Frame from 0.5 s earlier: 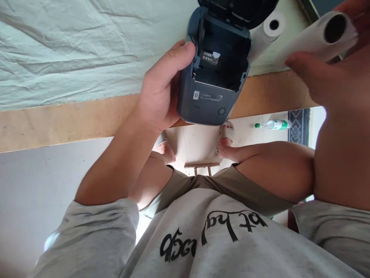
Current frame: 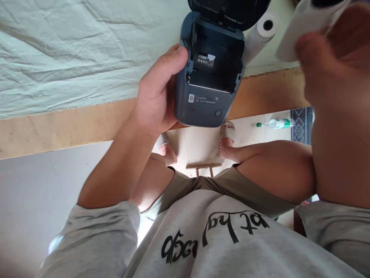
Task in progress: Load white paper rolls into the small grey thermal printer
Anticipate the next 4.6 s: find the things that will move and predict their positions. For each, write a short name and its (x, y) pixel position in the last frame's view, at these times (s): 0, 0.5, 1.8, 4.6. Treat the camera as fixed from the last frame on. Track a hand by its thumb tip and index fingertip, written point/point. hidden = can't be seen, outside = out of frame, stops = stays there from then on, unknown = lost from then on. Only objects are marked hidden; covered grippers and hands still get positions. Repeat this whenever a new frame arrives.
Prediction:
white paper roll with wide core: hidden (226, 36) (207, 107) (215, 69)
left hand: (185, 45)/(225, 52) (191, 60)/(204, 30) (204, 83)/(203, 41) (191, 56)/(205, 52)

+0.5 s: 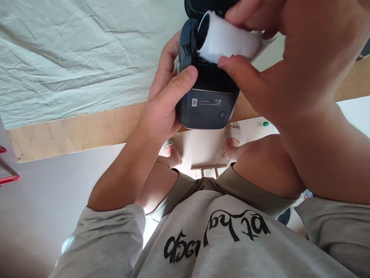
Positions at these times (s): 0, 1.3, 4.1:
white paper roll with wide core: (227, 40) (210, 110) (217, 73)
left hand: (192, 67)/(205, 37) (206, 89)/(204, 48) (192, 63)/(206, 58)
right hand: (234, 66)/(234, 23) (238, 83)/(232, 25) (260, 47)/(249, 35)

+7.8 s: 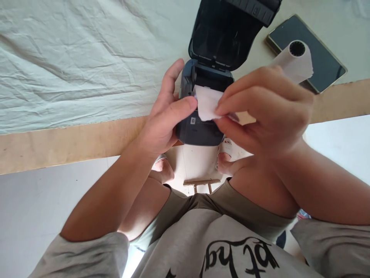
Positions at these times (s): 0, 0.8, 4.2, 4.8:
small grey thermal printer: (205, 97) (213, 101) (211, 98) (210, 97)
white paper roll with narrow core: (209, 102) (214, 126) (289, 68) (249, 82)
left hand: (196, 97)/(193, 63) (212, 122)/(208, 65) (197, 84)/(220, 84) (197, 86)/(215, 85)
right hand: (223, 121)/(219, 110) (257, 91)/(258, 46) (280, 73)/(267, 63) (259, 98)/(271, 58)

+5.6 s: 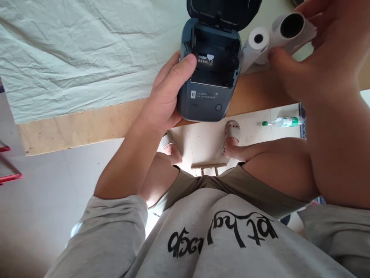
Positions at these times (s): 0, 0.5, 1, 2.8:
white paper roll with wide core: (286, 37) hidden hidden (208, 104)
left hand: (193, 56)/(210, 52) (192, 54)/(210, 53) (193, 53)/(209, 48) (204, 73)/(208, 48)

